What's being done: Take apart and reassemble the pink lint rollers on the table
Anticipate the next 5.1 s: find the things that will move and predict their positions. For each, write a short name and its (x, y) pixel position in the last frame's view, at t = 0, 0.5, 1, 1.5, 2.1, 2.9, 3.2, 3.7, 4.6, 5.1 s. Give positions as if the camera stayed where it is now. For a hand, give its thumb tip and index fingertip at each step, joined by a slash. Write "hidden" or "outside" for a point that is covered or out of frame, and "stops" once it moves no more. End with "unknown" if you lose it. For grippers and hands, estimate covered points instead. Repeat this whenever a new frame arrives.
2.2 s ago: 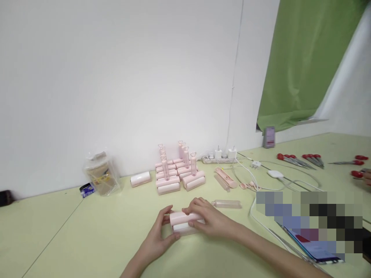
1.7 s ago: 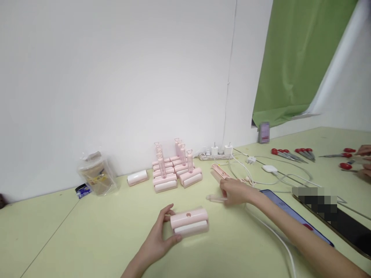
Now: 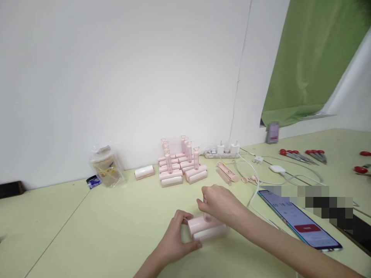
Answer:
pink lint roller head: (207, 229) (209, 238) (218, 254) (212, 243) (212, 222) (210, 224) (214, 230) (212, 231) (218, 245) (212, 240)
translucent pink roller handle: (207, 210) (200, 215) (206, 220) (204, 217) (201, 211) (202, 213) (203, 216) (205, 219) (206, 223) (200, 220)
pink heart-shaped handle cap: (245, 180) (245, 180) (234, 175) (224, 170) (197, 193) (198, 195) (199, 197) (199, 194) (200, 195) (202, 199)
left hand: (197, 245)/(193, 222) (188, 257)/(184, 209) (213, 209)/(210, 206) (213, 207)/(218, 207) (189, 197)/(207, 217) (200, 193)/(203, 214) (192, 200)/(205, 218) (202, 195)/(201, 217) (198, 202)/(203, 220) (202, 195)/(202, 218)
right hand: (202, 199)/(205, 204) (233, 161)/(230, 164) (237, 178)/(235, 173) (229, 165)/(222, 163) (200, 196)/(195, 177) (200, 203)/(199, 201) (200, 201)/(191, 193) (195, 198)/(191, 215) (190, 204)/(175, 207) (195, 210)/(186, 213)

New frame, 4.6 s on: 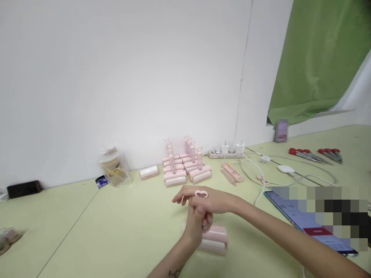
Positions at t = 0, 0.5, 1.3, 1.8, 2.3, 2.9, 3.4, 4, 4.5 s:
pink lint roller head: (213, 239) (209, 236) (200, 234) (178, 185) stops
translucent pink roller handle: (206, 221) (201, 218) (196, 214) (174, 171) stops
pink heart-shaped handle cap: (201, 195) (202, 197) (194, 197) (173, 159) stops
white adhesive roll: (149, 171) (149, 171) (149, 171) (149, 171) (149, 171) (147, 184) (219, 226) (236, 217) (241, 200)
translucent roller cover: (150, 176) (150, 176) (150, 176) (150, 176) (150, 176) (150, 191) (208, 232) (208, 194) (191, 209)
left hand: (199, 201)/(205, 219) (204, 194)/(204, 217) (187, 245)/(188, 217) (172, 193)/(164, 183) (165, 185)/(151, 171) (146, 185)/(139, 182) (206, 200)/(197, 208) (195, 173)/(198, 185) (184, 214)/(180, 202)
right hand: (192, 203)/(178, 205) (197, 209)/(188, 212) (214, 186)/(205, 176) (199, 190)/(201, 170) unknown

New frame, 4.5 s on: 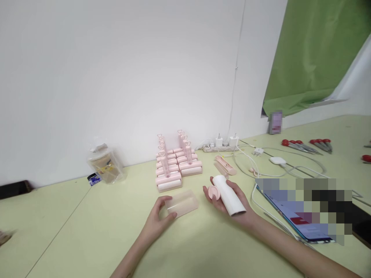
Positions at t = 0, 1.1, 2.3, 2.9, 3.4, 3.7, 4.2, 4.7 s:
white adhesive roll: (228, 195) (202, 233) (204, 234) (207, 235) (205, 235) (205, 235) (206, 235) (191, 216)
round pink end cap: (214, 192) (206, 221) (206, 223) (210, 225) (210, 224) (210, 223) (208, 222) hidden
left hand: (174, 210)/(171, 198) (212, 235)/(199, 207) (212, 241)/(197, 211) (214, 243)/(207, 214) (214, 242)/(208, 217) (213, 243)/(208, 219) (212, 240)/(209, 220) (186, 202)/(190, 203)
right hand: (224, 180)/(213, 179) (203, 227)/(197, 214) (198, 209)/(200, 208) (205, 210)/(205, 218) (211, 235)/(202, 220) (209, 235)/(201, 217) (213, 230)/(200, 205) (209, 231)/(205, 225)

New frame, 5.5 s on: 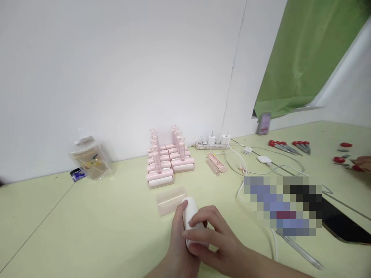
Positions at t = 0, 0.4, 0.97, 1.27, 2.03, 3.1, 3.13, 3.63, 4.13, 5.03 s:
white adhesive roll: (192, 219) (194, 220) (181, 231) (160, 239) (156, 245) (189, 219) (189, 219) (190, 219) (193, 222) outside
round pink end cap: (198, 246) (197, 248) (179, 263) (171, 267) (152, 277) (196, 242) (196, 243) (196, 243) (199, 249) hidden
pink roller frame: (217, 162) (217, 162) (217, 162) (217, 162) hidden (203, 229) (203, 228) (204, 224) (204, 228) outside
left hand: (187, 202)/(194, 222) (190, 196)/(201, 207) (179, 202)/(187, 209) (161, 214)/(169, 215) (159, 214)/(168, 227) (180, 196)/(188, 199) (180, 196)/(188, 199) (183, 196)/(188, 196) (185, 198)/(187, 195) outside
right hand: (195, 240)/(184, 234) (197, 260)/(193, 189) (212, 191)/(205, 171) (224, 159)/(224, 156) unknown

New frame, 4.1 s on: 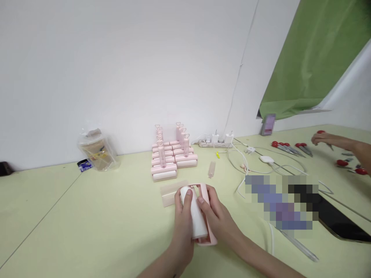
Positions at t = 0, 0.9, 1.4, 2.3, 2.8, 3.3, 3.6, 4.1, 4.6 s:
white adhesive roll: (195, 212) (194, 271) (189, 271) (193, 199) (192, 218) (189, 223) (194, 221) stops
translucent roller cover: (171, 194) (171, 194) (171, 194) (171, 194) (193, 224) (190, 226) (194, 226) stops
pink roller frame: (208, 215) (214, 273) (206, 266) (196, 188) (187, 205) (186, 210) (192, 210) (190, 212) (187, 214)
translucent pink roller handle: (212, 169) (212, 169) (212, 169) (212, 169) (212, 169) (212, 169) (212, 169) (206, 185) (200, 197)
left hand: (189, 190)/(190, 188) outside/(196, 269) outside/(202, 262) (174, 208)/(157, 180) (182, 232)/(179, 208) stops
right hand: (200, 196)/(199, 191) outside outside/(210, 271) (199, 192)/(195, 185) (198, 209)/(189, 203) (197, 205)/(191, 204) (208, 164)/(207, 161) (199, 192)/(201, 188) (200, 210)/(195, 205)

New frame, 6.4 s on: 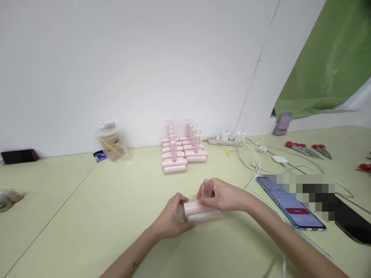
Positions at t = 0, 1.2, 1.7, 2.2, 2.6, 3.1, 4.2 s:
white adhesive roll: (204, 216) (202, 218) (205, 218) (209, 216) (211, 215) stops
translucent roller cover: (205, 221) (203, 223) (205, 223) (210, 219) stops
pink roller frame: (201, 207) (201, 208) (205, 210) (211, 207) stops
pink heart-shaped handle cap: (255, 165) (261, 153) (235, 159) (207, 174) (208, 180) stops
left hand: (193, 226)/(188, 206) (188, 232)/(185, 206) (219, 186)/(216, 189) (193, 172)/(212, 199) (195, 174)/(208, 196) (205, 177)/(207, 197) (196, 176)/(210, 201)
right hand: (205, 201)/(211, 205) (258, 148)/(258, 145) (237, 150)/(227, 148) (207, 179)/(201, 176) (208, 185)/(206, 184) stops

